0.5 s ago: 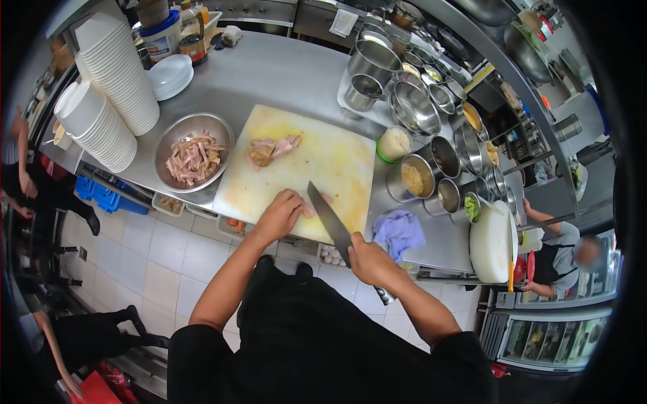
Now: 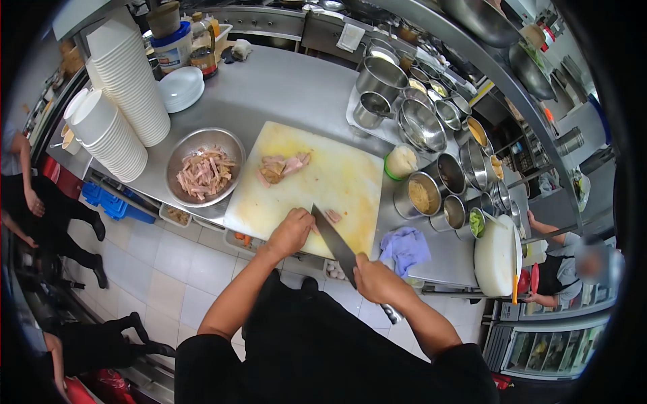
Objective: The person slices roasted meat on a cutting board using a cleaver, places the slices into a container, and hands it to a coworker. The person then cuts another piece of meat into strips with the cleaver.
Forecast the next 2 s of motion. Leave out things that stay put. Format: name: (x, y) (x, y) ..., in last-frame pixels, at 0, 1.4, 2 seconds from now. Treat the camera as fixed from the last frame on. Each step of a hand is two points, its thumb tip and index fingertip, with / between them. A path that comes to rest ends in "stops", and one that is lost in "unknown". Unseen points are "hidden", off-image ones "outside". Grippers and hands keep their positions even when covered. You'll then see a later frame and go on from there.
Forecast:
large steel knife: (342, 252) (356, 243) (356, 247)
right hand: (357, 268)/(361, 265) (368, 261)/(372, 257) (381, 265)/(380, 260)

